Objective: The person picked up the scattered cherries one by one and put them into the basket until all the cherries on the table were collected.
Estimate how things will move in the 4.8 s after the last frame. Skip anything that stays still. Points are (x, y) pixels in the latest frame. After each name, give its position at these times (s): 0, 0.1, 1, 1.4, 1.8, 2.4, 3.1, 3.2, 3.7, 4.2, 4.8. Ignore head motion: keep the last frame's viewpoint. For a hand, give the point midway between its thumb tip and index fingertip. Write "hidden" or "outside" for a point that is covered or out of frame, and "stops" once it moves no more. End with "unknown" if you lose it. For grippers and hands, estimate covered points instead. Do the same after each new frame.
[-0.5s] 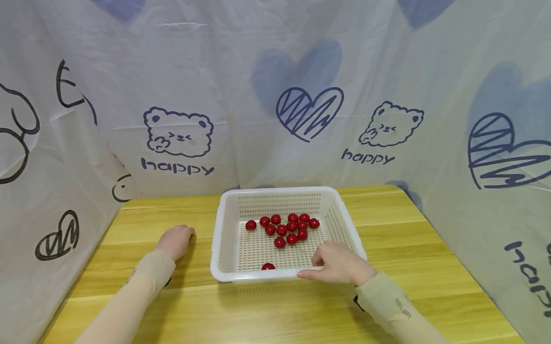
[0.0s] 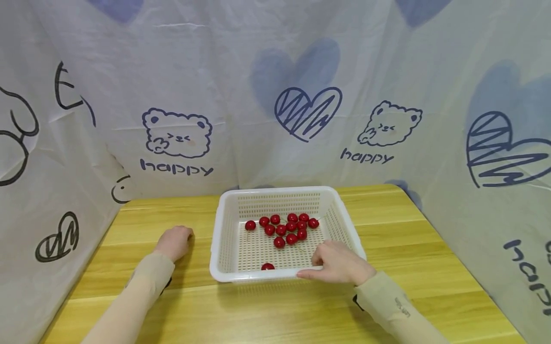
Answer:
red cherry: hidden hidden (186, 225) (190, 213) (200, 201) (227, 184) (260, 189) (262, 191) (264, 199) (264, 210) (261, 216)
left hand: (193, 235) (193, 236) (195, 222) (199, 210) (209, 200) (233, 185) (264, 190) (266, 191) (268, 198) (267, 209) (266, 215)

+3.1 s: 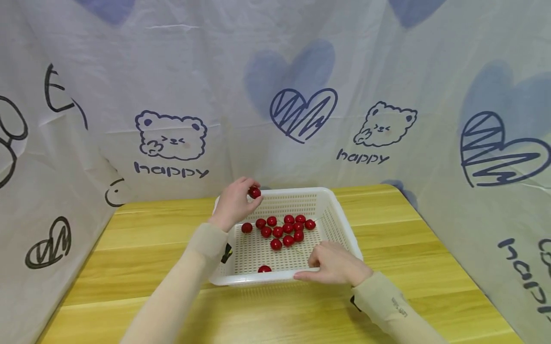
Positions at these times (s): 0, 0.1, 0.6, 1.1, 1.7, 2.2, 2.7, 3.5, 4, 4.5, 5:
red cherry: (255, 192) (257, 194) (260, 203) (260, 214) (256, 219) (257, 225) (242, 234) stops
white plastic basket: (282, 236) (282, 236) (282, 236) (282, 236) (282, 236) (282, 236) (282, 236) (282, 236) (282, 236) (280, 235) (269, 237)
left hand: (260, 192) (262, 193) (264, 199) (264, 211) (262, 217) (260, 224) (258, 220) (224, 206) (215, 210) (215, 214) (205, 216)
right hand: (306, 268) (306, 268) (305, 269) (306, 269) (305, 269) (305, 269) (305, 269) (299, 265) (326, 223) (331, 222) (320, 224)

